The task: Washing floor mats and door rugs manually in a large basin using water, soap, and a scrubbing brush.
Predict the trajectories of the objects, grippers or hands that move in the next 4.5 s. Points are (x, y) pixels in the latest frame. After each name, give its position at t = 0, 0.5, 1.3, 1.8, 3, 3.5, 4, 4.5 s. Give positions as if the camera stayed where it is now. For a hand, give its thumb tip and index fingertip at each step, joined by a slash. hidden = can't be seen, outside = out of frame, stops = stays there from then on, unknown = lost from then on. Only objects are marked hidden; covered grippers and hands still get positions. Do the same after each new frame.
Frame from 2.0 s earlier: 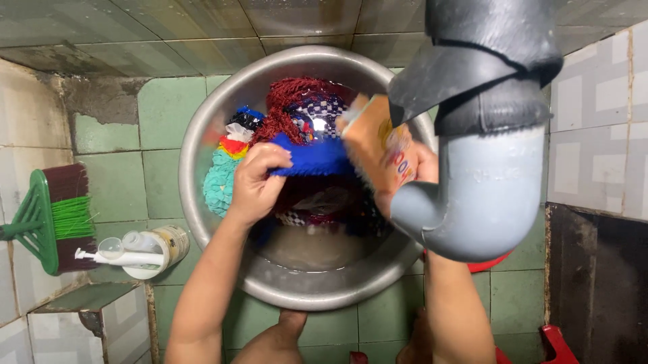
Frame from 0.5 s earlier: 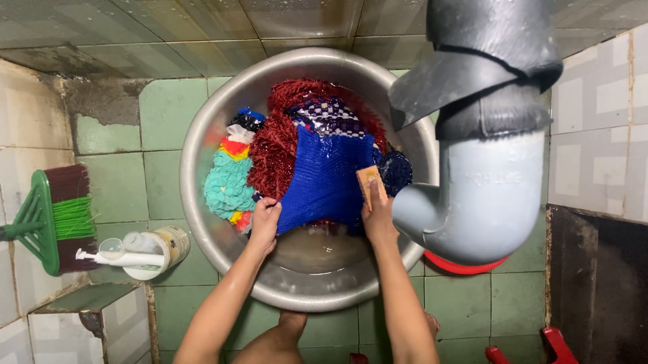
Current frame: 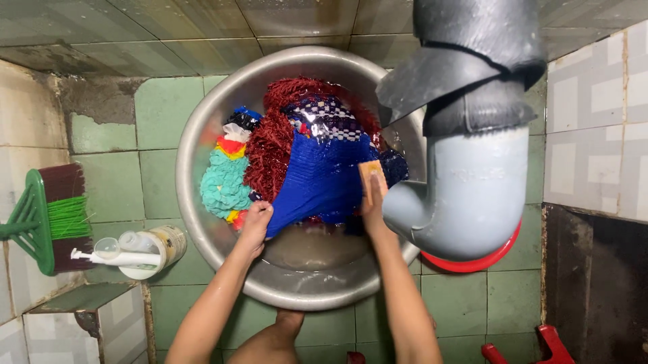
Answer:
bright blue cloth: (320, 182) (318, 188) (330, 193) (307, 223) (328, 179) (322, 177) (320, 179) (339, 173)
orange scrubbing brush: (373, 180) (372, 180) (377, 190) (341, 180) (376, 194) (355, 188) (347, 181) (320, 182)
left hand: (271, 206)/(271, 206) (272, 225)/(273, 222) (307, 195)/(301, 179) (308, 260)/(311, 257) (293, 195)/(285, 191) (285, 194)/(286, 194) (274, 194)/(278, 193) (273, 196)/(277, 194)
right hand: (337, 195)/(344, 179) (370, 197)/(382, 176) (371, 202)/(373, 198) (341, 198)/(356, 181) (376, 207)/(375, 199) (341, 204)/(362, 187) (337, 204)/(343, 180) (325, 205)/(320, 182)

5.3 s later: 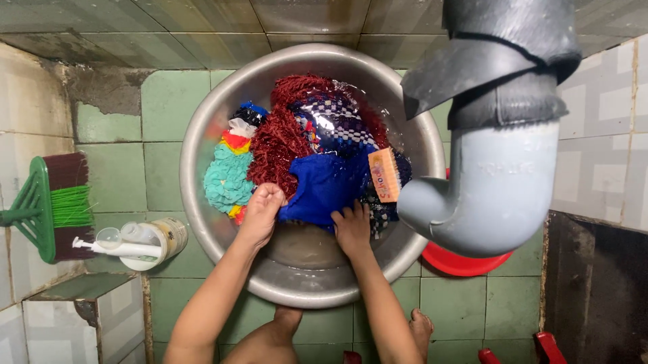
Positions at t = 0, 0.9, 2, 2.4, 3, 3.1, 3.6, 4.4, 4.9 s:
bright blue cloth: (324, 188) (328, 191) (317, 188) (302, 190) (309, 221) (304, 218) (327, 190) (322, 202) (345, 201)
left hand: (281, 194)/(280, 194) (298, 196)/(305, 193) (315, 184)/(340, 178) (310, 191)/(340, 183) (277, 180)/(311, 177) (275, 177)/(318, 170) (318, 167)/(331, 179) (308, 172)/(342, 174) (334, 196)/(333, 182)
right hand: (333, 227)/(333, 211) (322, 227)/(326, 217) (315, 206)/(325, 213) (318, 195)/(326, 177) (314, 201)/(316, 206) (307, 205)/(314, 202) (304, 218)/(317, 205) (313, 225)/(315, 205) (342, 216)/(355, 186)

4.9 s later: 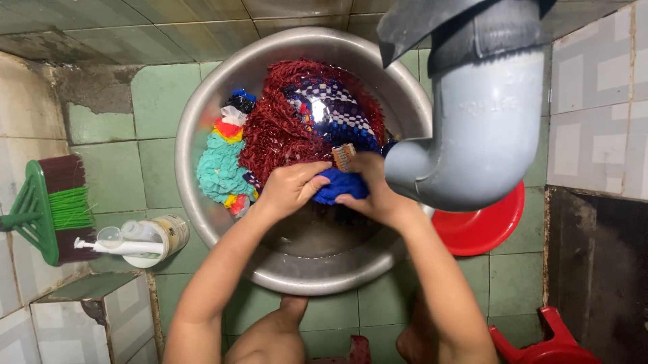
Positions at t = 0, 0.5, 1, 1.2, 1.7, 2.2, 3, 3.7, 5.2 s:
bright blue cloth: (339, 186) (342, 167) (346, 151) (341, 165) (380, 148) (389, 146) (415, 147) (413, 149) (362, 181)
left hand: (328, 182)/(327, 168) (314, 193)/(314, 161) (283, 156)/(278, 151) (287, 159)/(281, 156) (311, 219)/(329, 213) (301, 189)/(312, 183) (324, 205)/(343, 197) (313, 187)/(326, 181) (297, 180)/(304, 174)
right hand: (337, 202)/(349, 171) (408, 174)/(411, 154) (420, 156)/(419, 155) (408, 158)/(408, 161) (431, 149)/(432, 144) (452, 151)/(460, 140) (460, 149)/(475, 127) (452, 147)/(465, 124) (341, 223)/(341, 220)

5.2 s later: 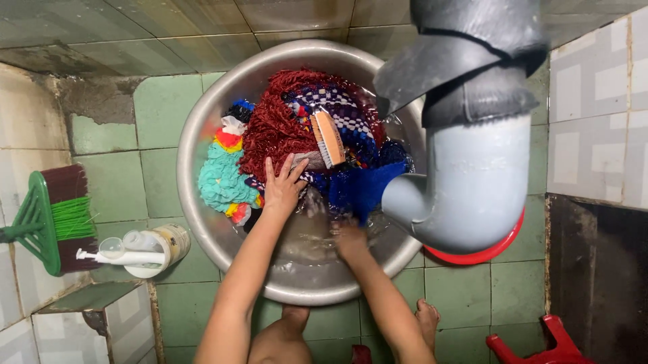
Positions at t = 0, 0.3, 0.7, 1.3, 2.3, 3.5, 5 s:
bright blue cloth: (361, 189) (352, 198) (351, 183) (318, 200) (338, 162) (369, 163) (383, 156)
dark navy cloth: (393, 157) (393, 157) (393, 157) (393, 157) (393, 157) hidden (320, 212)
left hand: (297, 189)/(303, 183) (314, 188)/(311, 181) (293, 148)/(315, 142) (317, 170)/(338, 168) (284, 156)/(278, 138) (324, 207)/(323, 185) (307, 188)/(313, 200)
right hand: (340, 231)/(340, 228) (345, 213)/(346, 206) (394, 202)/(396, 185) (290, 234)/(298, 208) (407, 154)/(411, 149) (372, 211)/(377, 176) (311, 201)/(315, 201)

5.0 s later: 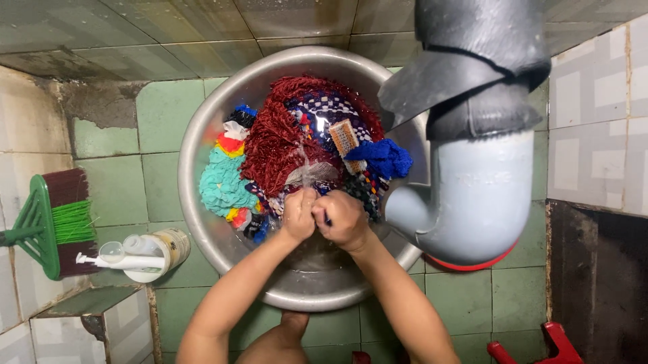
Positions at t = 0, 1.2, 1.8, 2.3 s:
dark navy cloth: (324, 214) (368, 167) (385, 155) (384, 158)
checkered woven mat: (332, 118) (332, 118) (323, 157) (295, 145)
red shaggy mat: (279, 145) (279, 145) (276, 123) (279, 101)
left hand: (311, 190)/(316, 202) (296, 204)/(308, 197) (288, 168)/(293, 163) (283, 177)/(293, 157)
right hand: (315, 204)/(318, 204) (341, 211)/(360, 201) (382, 169)/(392, 165) (402, 156)/(422, 158)

